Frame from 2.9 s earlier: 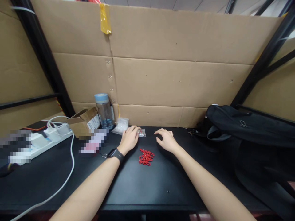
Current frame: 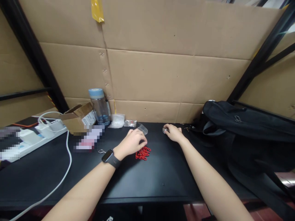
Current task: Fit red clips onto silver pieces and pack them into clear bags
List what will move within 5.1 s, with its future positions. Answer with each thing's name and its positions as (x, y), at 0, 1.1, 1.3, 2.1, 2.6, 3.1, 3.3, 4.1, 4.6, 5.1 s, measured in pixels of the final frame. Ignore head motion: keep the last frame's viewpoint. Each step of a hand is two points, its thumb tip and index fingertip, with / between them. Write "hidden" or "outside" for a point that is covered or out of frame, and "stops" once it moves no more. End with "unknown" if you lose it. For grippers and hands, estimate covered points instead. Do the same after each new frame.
round silver disc: (165, 130) (153, 128) (148, 129) (145, 130) (145, 131) (145, 137) (149, 139) (152, 145) stops
round silver disc: hidden hidden hidden (167, 130) (167, 130) (167, 130) (167, 130) (166, 131) (166, 130) (150, 129)
small red clip: hidden (147, 133) (146, 131) (144, 131) (144, 131) (145, 133) (149, 137) (152, 143) stops
small red clip: hidden hidden hidden hidden hidden hidden hidden (138, 146) (132, 144) (141, 132)
left hand: (147, 142)/(146, 144) (147, 134)/(147, 134) (145, 131)/(146, 132) (144, 132)/(145, 133) (143, 132)/(145, 133) (143, 131)/(147, 129) (148, 139)/(150, 138) (138, 145)/(140, 145) (130, 142)/(131, 142) (143, 134)/(144, 133)
right hand: (166, 131)/(164, 129) (153, 133)/(154, 125) (149, 136)/(150, 125) (146, 137)/(147, 128) (146, 137)/(147, 129) (149, 135)/(148, 136) (151, 134)/(150, 135) (166, 129)/(166, 126) (167, 133)/(165, 130) (151, 136)/(150, 125)

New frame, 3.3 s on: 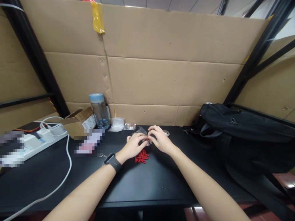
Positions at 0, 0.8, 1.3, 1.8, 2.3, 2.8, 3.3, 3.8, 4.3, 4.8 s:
round silver disc: (148, 142) (151, 147) stops
round silver disc: (166, 133) (165, 134) (165, 133) (148, 132) (143, 134) (144, 134) (145, 136) (145, 136) (144, 138) (142, 138)
small red clip: (148, 139) (152, 146) (152, 146) (152, 146) hidden hidden hidden hidden hidden hidden
small red clip: hidden (137, 148) (132, 147) (140, 135) (141, 135) (142, 135) (143, 137) (142, 136) (142, 139) (146, 139)
left hand: (147, 142)/(149, 140) (137, 148)/(139, 148) (130, 145)/(131, 145) (142, 136)/(143, 136) (142, 136)/(143, 137) (142, 136)/(143, 137) (143, 137)/(145, 138) (144, 137)/(144, 138) (147, 143)/(148, 135) (145, 144)/(146, 136)
right hand: (150, 137)/(149, 138) (165, 132)/(165, 128) (166, 136)/(164, 132) (150, 139)/(149, 128) (144, 143)/(143, 131) (143, 142)/(143, 131) (143, 141)/(148, 141) (146, 137)/(145, 140) (147, 140)/(148, 142) (150, 140)/(150, 142)

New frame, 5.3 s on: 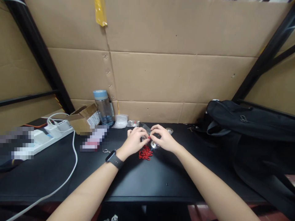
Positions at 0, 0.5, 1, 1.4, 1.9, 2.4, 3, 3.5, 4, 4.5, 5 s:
small clear plastic bag: (145, 128) (145, 128) (145, 128) (145, 128) (145, 128) (145, 128) (145, 128) (148, 129) (148, 130) (152, 134) (155, 135)
round silver disc: (154, 145) (156, 143) (153, 129) (155, 127) (149, 132) (148, 133) (149, 134) (161, 127) (162, 127) (163, 128) (166, 140)
round silver disc: (144, 139) (143, 137) (146, 131) (144, 129) (147, 132) (147, 133) (148, 134) (160, 127) (160, 127) (162, 128) (165, 140)
small red clip: hidden hidden (154, 129) (156, 127) (153, 130) (150, 134) (152, 135) (162, 129) (164, 129) (166, 127) (167, 140)
small red clip: (148, 139) (143, 135) (143, 131) (140, 130) (143, 132) (144, 133) (145, 134) hidden hidden hidden hidden
left hand: (149, 140)/(148, 140) (142, 135)/(143, 136) (144, 132)/(143, 132) (144, 131)/(144, 131) (148, 132)/(147, 133) (146, 134)/(145, 134) (147, 135)/(147, 135) (149, 136)/(152, 132) (150, 137)/(151, 136) (154, 139)/(154, 138) (158, 149)/(160, 146)
right hand: (152, 138)/(151, 137) (158, 140)/(157, 142) (157, 128)/(156, 130) (158, 126)/(157, 128) (151, 133)/(151, 134) (149, 135)/(148, 130) (149, 139)/(147, 131) (161, 133)/(158, 125) (162, 133)/(159, 124) (164, 133)/(161, 126) (166, 148)/(164, 143)

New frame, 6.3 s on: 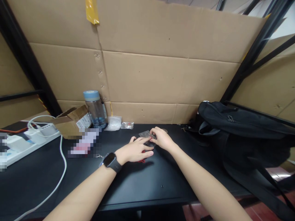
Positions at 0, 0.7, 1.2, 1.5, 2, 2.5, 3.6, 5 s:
small clear plastic bag: (146, 136) (148, 138) (147, 134) (147, 133) (146, 138) (146, 137) (135, 130) (140, 125)
left hand: (153, 153)/(154, 150) (139, 140)/(145, 136) (142, 138)/(141, 139) (142, 136)/(140, 135) (142, 138)/(145, 138) (142, 139)/(142, 137) (133, 133)/(131, 128) (141, 147)/(143, 147)
right hand: (152, 140)/(151, 135) (156, 136)/(153, 133) (154, 136)/(154, 137) (153, 135)/(155, 135) (153, 138)/(147, 138) (149, 135)/(148, 138) (153, 135)/(152, 128) (163, 134)/(161, 129)

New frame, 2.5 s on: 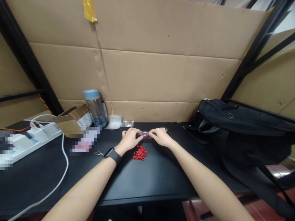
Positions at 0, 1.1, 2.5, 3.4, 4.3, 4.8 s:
small clear plastic bag: (146, 135) (135, 128) (140, 124) stops
round silver disc: (164, 130) hidden (163, 129) (161, 126) (143, 130) (144, 131)
small red clip: hidden hidden (141, 146) (136, 138) (141, 130) (142, 131)
left hand: (142, 137)/(142, 135) (133, 131)/(132, 126) (140, 144)/(143, 145) (135, 137)/(136, 139) (142, 131)/(143, 130) (142, 131)/(143, 132)
right hand: (149, 133)/(148, 136) (153, 133)/(152, 127) (163, 132)/(161, 128) (162, 129)/(161, 123) (146, 138)/(145, 126) (145, 137)/(145, 129)

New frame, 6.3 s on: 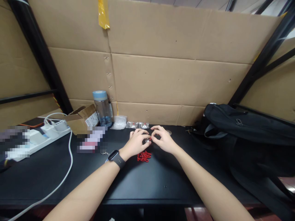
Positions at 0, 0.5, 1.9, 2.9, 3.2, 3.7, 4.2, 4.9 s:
round silver disc: (169, 133) (169, 133) (165, 129) (147, 131) (147, 133) (147, 133) (146, 141) (142, 139)
small red clip: hidden (141, 149) (145, 134) (146, 132) (147, 133) (147, 134) (148, 139) (142, 138)
left hand: (151, 143)/(151, 140) (140, 148)/(140, 148) (145, 134)/(145, 135) (146, 133)/(147, 134) (146, 134)/(147, 135) (145, 131)/(149, 131) (149, 141)/(149, 140) (131, 132)/(135, 127)
right hand: (152, 138)/(152, 140) (155, 139)/(155, 140) (164, 133)/(163, 129) (148, 138)/(150, 130) (147, 139)/(150, 132) (150, 136)/(150, 138) (151, 139)/(151, 140) (152, 139)/(151, 139)

